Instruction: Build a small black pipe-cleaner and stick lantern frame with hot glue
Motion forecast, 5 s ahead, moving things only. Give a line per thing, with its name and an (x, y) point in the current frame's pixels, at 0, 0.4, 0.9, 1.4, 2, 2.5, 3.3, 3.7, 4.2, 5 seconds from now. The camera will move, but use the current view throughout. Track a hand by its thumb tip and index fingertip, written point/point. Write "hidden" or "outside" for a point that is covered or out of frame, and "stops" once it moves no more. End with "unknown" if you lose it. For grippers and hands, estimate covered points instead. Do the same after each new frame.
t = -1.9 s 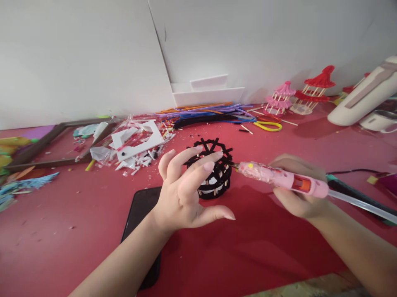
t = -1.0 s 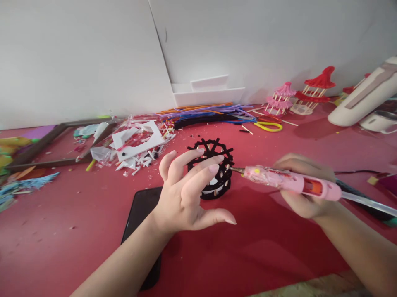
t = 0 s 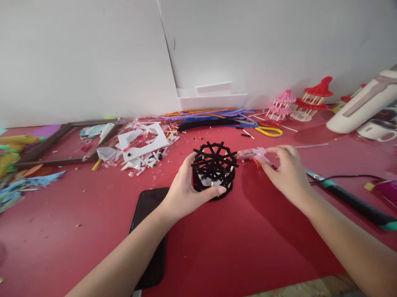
black pipe-cleaner and stick lantern frame: (214, 170) (225, 177) (228, 180) (232, 183) (235, 190) (235, 188) stops
left hand: (223, 189)/(203, 155) (226, 196)/(212, 154) (224, 197)/(217, 156) (234, 203)/(223, 158) (237, 208)/(226, 163) (237, 208)/(221, 162) (209, 186)/(209, 163) (211, 190)/(220, 180) (215, 178)/(221, 179) (210, 176)/(219, 178)
right hand: (259, 158)/(264, 153) (253, 185)/(252, 201) (247, 186)/(257, 203) (260, 196)/(263, 183) (253, 211)/(239, 194) (268, 199)/(269, 171) (272, 172)/(268, 169) (262, 179)/(255, 175) (259, 176)/(256, 175) (263, 175)/(256, 174)

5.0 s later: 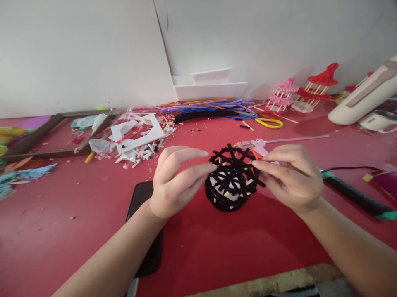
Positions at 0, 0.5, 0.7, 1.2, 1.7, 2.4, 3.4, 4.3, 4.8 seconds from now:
black pipe-cleaner and stick lantern frame: (231, 177) (232, 177) (232, 177) (232, 177) (232, 177) (232, 177) (230, 178) (213, 167) (205, 163)
left hand: (206, 168)/(214, 170) (195, 170)/(197, 162) (194, 164)/(200, 163) (202, 185)/(214, 171) (198, 184)/(209, 164) (202, 183)/(208, 160) (221, 200)/(219, 163) (209, 197)/(193, 144) (212, 188)/(194, 146)
right hand: (261, 167)/(253, 166) (271, 162)/(268, 153) (265, 163)/(261, 159) (259, 170)/(255, 164) (269, 153)/(271, 154) (290, 127)/(292, 142) (267, 143)/(269, 144) (285, 128)/(282, 127) (266, 125)/(268, 119)

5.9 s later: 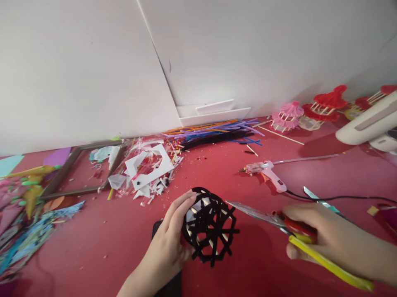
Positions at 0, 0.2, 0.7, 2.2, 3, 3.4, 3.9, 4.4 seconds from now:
black pipe-cleaner and stick lantern frame: (208, 225) (206, 220) (202, 220) (198, 223) (197, 221) (197, 223) (196, 224) (197, 212)
scissors with yellow and red handles: (293, 235) (294, 237) (293, 240) (291, 238) (290, 240) (287, 240) (284, 237) (279, 255)
left hand: (194, 230)/(196, 199) (186, 225)/(193, 199) (183, 229)/(192, 207) (193, 230)/(184, 213) (194, 229)/(184, 215) (193, 233)/(185, 216) (189, 231)/(181, 215) (209, 225)/(169, 210)
right hand: (282, 245)/(301, 242) (283, 247)/(303, 243) (286, 250)/(306, 244) (278, 247)/(311, 255) (277, 258)/(312, 257) (275, 261)/(308, 259) (271, 249)/(300, 249) (271, 260)/(292, 291)

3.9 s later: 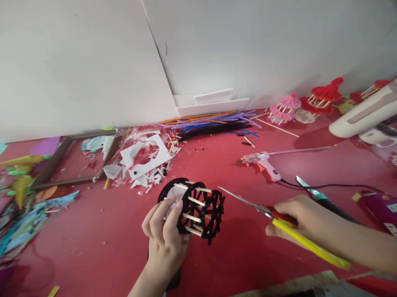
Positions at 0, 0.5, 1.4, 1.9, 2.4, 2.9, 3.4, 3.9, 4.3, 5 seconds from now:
black pipe-cleaner and stick lantern frame: (193, 210) (194, 200) (203, 205) (215, 217) (212, 214) (198, 204) stops
scissors with yellow and red handles: (275, 219) (271, 234) (273, 230) (284, 226) (292, 223) (280, 221) (278, 222) (276, 220) (281, 218) (277, 221)
left hand: (186, 217)/(178, 201) (206, 212)/(166, 197) (215, 222)/(179, 202) (219, 233)/(193, 203) (207, 227)/(201, 199) (203, 215)/(191, 194) (190, 222)/(193, 198) (198, 218)/(190, 199) (201, 216)/(187, 197) (200, 217)/(191, 199)
right hand: (264, 231)/(290, 230) (263, 239)/(281, 266) (258, 235)/(288, 251) (269, 243)/(302, 242) (283, 237)/(315, 234) (272, 238)/(299, 231) (267, 232)/(297, 230) (264, 223)/(295, 225) (267, 228)/(298, 230) (264, 234)/(294, 233)

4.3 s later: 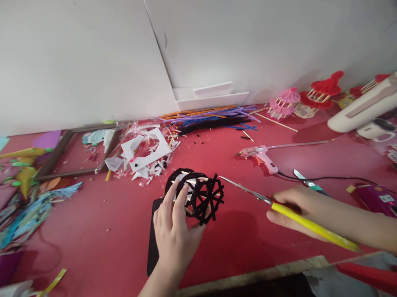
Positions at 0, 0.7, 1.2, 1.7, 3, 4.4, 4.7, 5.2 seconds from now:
black pipe-cleaner and stick lantern frame: (195, 196) (195, 196) (203, 197) (215, 197) (198, 198) (219, 209) (222, 213) (208, 199)
scissors with yellow and red handles: (276, 206) (272, 209) (273, 198) (282, 197) (280, 210) (273, 211) (270, 212) (268, 201)
left hand: (200, 205)/(186, 186) (198, 206)/(190, 188) (205, 206)/(184, 184) (220, 218)/(195, 185) (195, 209)/(195, 191) (228, 231)/(215, 196) (229, 235)/(219, 200) (219, 219)/(198, 189)
right hand: (263, 215)/(291, 217) (259, 221)/(287, 220) (258, 211)/(287, 209) (269, 206)/(295, 209) (264, 222)/(296, 217) (259, 221)/(282, 214) (259, 218)/(277, 212) (254, 210)/(281, 206)

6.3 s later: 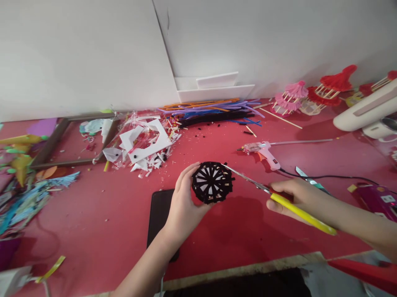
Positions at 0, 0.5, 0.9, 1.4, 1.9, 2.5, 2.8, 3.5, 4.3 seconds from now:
black pipe-cleaner and stick lantern frame: (212, 182) (206, 182) (201, 180) (202, 186) (205, 192) (206, 192) (206, 193) (213, 192) (216, 196)
scissors with yellow and red handles: (275, 196) (277, 197) (278, 201) (279, 198) (284, 208) (285, 209) (285, 208) (281, 202) (275, 206)
left hand: (213, 194)/(200, 167) (203, 190)/(195, 170) (202, 191)/(199, 173) (206, 193)/(188, 170) (214, 205)/(192, 175) (210, 203)/(191, 175) (210, 203)/(191, 175) (225, 213)/(197, 174) (228, 215)/(204, 180)
right hand: (260, 204)/(286, 206) (264, 209)/(290, 209) (264, 212)/(292, 212) (262, 207)/(289, 206) (270, 220)/(293, 216) (270, 220)/(297, 212) (269, 213)/(297, 215) (266, 211)/(293, 214) (261, 219)/(289, 214)

